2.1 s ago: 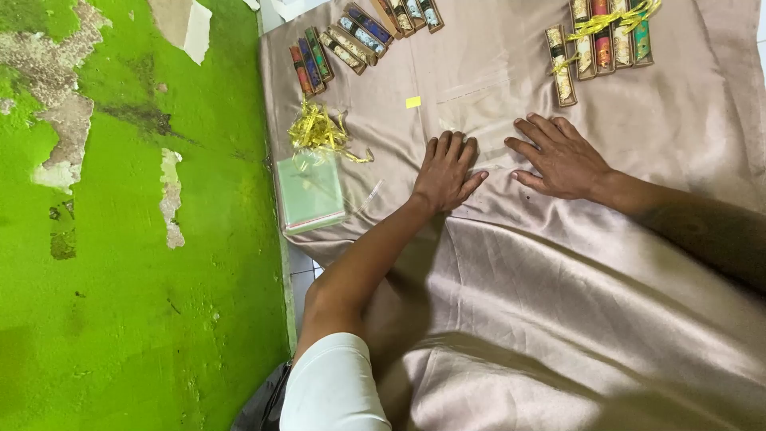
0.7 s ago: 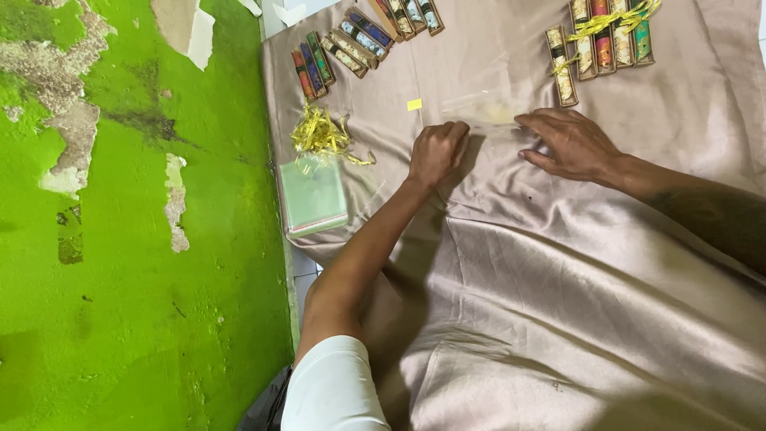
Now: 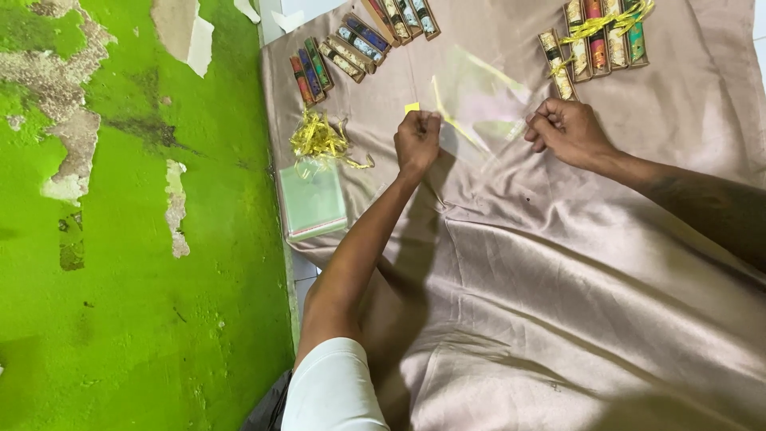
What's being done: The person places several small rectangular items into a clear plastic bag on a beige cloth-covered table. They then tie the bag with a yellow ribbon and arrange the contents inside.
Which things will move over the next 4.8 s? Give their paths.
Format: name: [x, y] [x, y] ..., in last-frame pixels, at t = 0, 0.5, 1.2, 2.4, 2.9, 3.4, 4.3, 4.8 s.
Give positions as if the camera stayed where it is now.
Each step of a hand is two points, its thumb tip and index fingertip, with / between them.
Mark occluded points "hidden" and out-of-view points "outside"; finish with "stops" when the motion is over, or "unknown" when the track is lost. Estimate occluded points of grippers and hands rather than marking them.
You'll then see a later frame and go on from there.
clear plastic bag: [481, 105] [472, 121] [476, 118] [475, 131] [474, 133] [474, 129] [474, 129] [478, 120]
left hand: [434, 115]/[431, 121] [503, 171]/[474, 108] [483, 166]/[471, 134] [507, 191]/[498, 128] [506, 192]/[498, 129] [487, 176]/[471, 133] unknown
right hand: [534, 120]/[531, 131] [510, 179]/[514, 102] [528, 158]/[530, 122] [532, 187]/[522, 103] [522, 195]/[506, 113] [552, 133]/[557, 88] [555, 134]/[562, 88] [558, 118]/[573, 99]

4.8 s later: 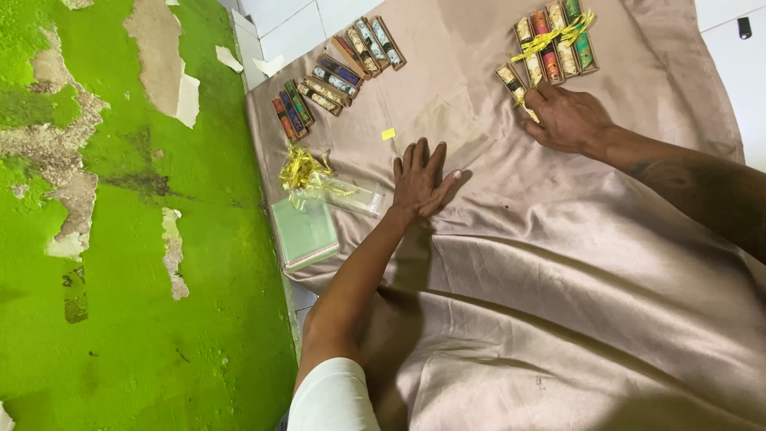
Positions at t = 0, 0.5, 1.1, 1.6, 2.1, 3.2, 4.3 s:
cream patterned box with yellow ribbon: [517, 93] [514, 106] [514, 111] [518, 115] [505, 105] [505, 105] [527, 118]
left hand: [460, 175]/[444, 145] [449, 171]/[439, 158] [449, 169]/[442, 161] [455, 168]/[444, 156] [453, 156]/[449, 154] [479, 161]/[466, 142] [463, 160]/[463, 167]
right hand: [524, 127]/[535, 109] [530, 126]/[522, 98] [527, 129]/[524, 97] [525, 137]/[524, 95] [495, 156]/[483, 133] [497, 138]/[499, 136] [541, 140]/[551, 124]

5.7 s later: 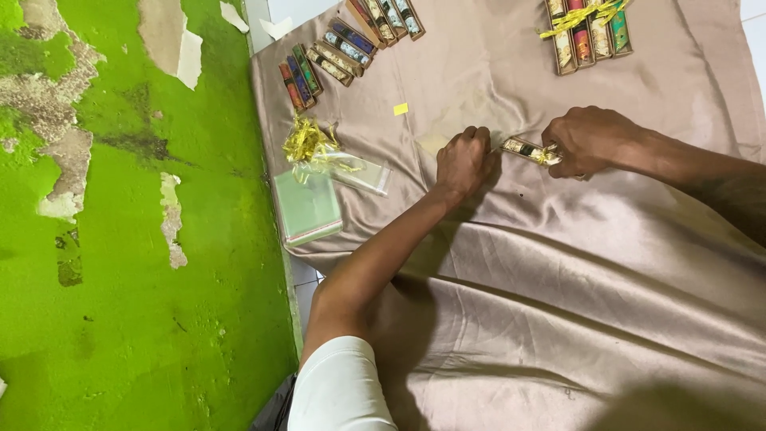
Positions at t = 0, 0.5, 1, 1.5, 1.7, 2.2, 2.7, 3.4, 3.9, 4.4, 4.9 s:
cream patterned box with yellow ribbon: [531, 152] [523, 135] [524, 134] [511, 126] [513, 130] [512, 133] [507, 132] [512, 143] [502, 131] [485, 116] [481, 113]
left hand: [496, 151]/[483, 146] [520, 161]/[490, 116] [503, 168]/[465, 123] [503, 170]/[466, 124] [493, 150]/[462, 107] [503, 166]/[474, 118] [501, 171]/[489, 120] [507, 152]/[506, 114] [511, 150]/[503, 109] [492, 163]/[462, 121] [491, 164]/[464, 121]
right hand: [556, 171]/[557, 161] [535, 156]/[548, 124] [552, 158]/[567, 150] [530, 153]/[555, 140] [541, 163]/[547, 148] [539, 168]/[509, 126] [529, 166]/[500, 128] [522, 168]/[498, 139] [518, 162]/[512, 139] [510, 154]/[505, 137] [501, 151]/[496, 129]

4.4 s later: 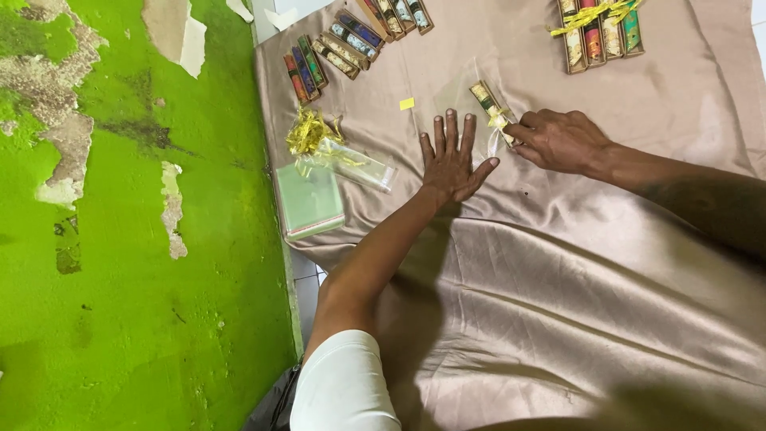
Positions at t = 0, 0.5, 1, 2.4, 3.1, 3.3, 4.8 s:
cream patterned box with yellow ribbon: [493, 113] [489, 109] [486, 103] [483, 99] stops
cream patterned box with yellow ribbon: [573, 34] [573, 34] [573, 34] [573, 34] [573, 34] [573, 34] [577, 100]
left hand: [498, 159]/[469, 117] [498, 161]/[472, 117] [496, 162]/[476, 118] [494, 166]/[477, 120] [490, 165]/[474, 122] [488, 165]/[473, 121] [507, 157]/[480, 132]
right hand: [516, 151]/[513, 134] [508, 148]/[504, 126] [503, 139]/[492, 132] [516, 134]/[507, 134] [548, 86]/[579, 57] [577, 79]/[593, 64] [594, 132]/[611, 123]

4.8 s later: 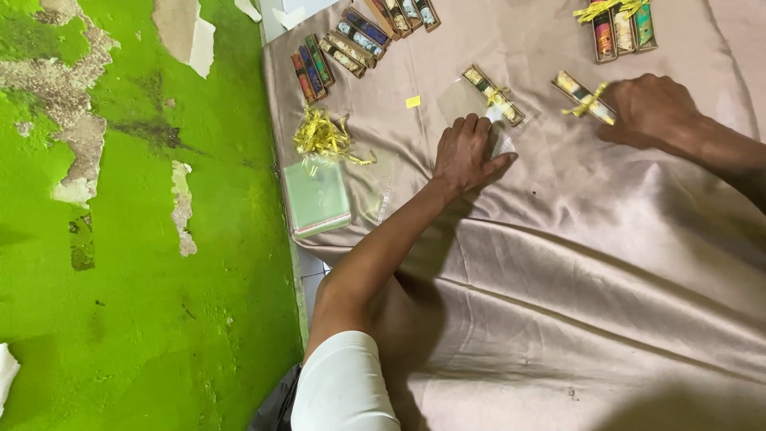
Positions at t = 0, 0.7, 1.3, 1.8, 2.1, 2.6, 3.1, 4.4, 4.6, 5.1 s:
cream patterned box with yellow ribbon: [585, 98] [551, 154] [553, 153] [552, 151] [544, 141] [520, 139] [499, 125] [485, 112] [477, 104] [484, 109]
left hand: [513, 156]/[487, 131] [508, 154]/[492, 149] [503, 156]/[495, 154] [461, 161]/[456, 149] [515, 160]/[485, 122] [485, 160]/[479, 160] [482, 152]/[475, 155] [488, 148]/[492, 122] [486, 152]/[492, 125] [491, 172]/[493, 143]
right hand: [603, 131]/[622, 122] [583, 171]/[575, 162] [584, 174]/[573, 156] [574, 178]/[575, 153] [566, 166]/[568, 144] [539, 158]/[543, 138] [505, 143]/[526, 126] [510, 145]/[508, 128] [500, 141]/[497, 93] [505, 146]/[508, 121]

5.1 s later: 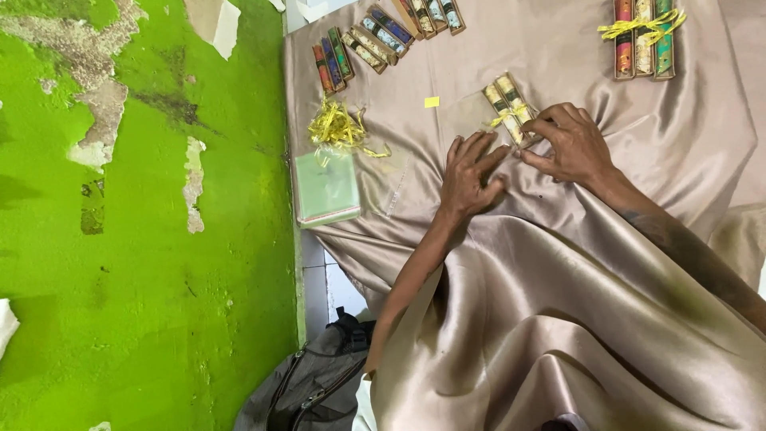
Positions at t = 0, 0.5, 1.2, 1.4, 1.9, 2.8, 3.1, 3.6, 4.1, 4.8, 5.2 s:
clear plastic bag: [493, 117] [508, 120] [504, 121] [506, 122] [507, 122] [517, 119] [517, 120] [512, 121] stops
cream patterned box with yellow ribbon: [516, 104] [528, 112] [527, 110] [527, 109] [527, 109] [534, 100] [533, 102] [529, 102] [528, 104] [521, 103] [520, 106]
cream patterned box with yellow ribbon: [504, 115] [513, 119] [514, 118] [513, 117] [513, 117] [522, 111] [522, 112] [519, 113] [516, 116] [498, 144] [503, 149]
left hand: [504, 178]/[508, 150] [509, 147]/[496, 114] [517, 157]/[513, 122] [516, 154]/[505, 114] [517, 160]/[508, 124] [505, 148]/[480, 114] [503, 148]/[477, 116] [499, 145]/[468, 118] [499, 144]/[465, 118] [473, 134]/[454, 118] [498, 133]/[486, 109]
right hand: [521, 154]/[525, 130] [518, 165]/[521, 126] [536, 155]/[533, 117] [562, 147]/[558, 137] [548, 167]/[541, 132] [548, 143]/[555, 133] [550, 144]/[550, 128] [546, 150]/[541, 136] [539, 152]/[548, 134] [533, 167]/[537, 152] [518, 172]/[518, 150]

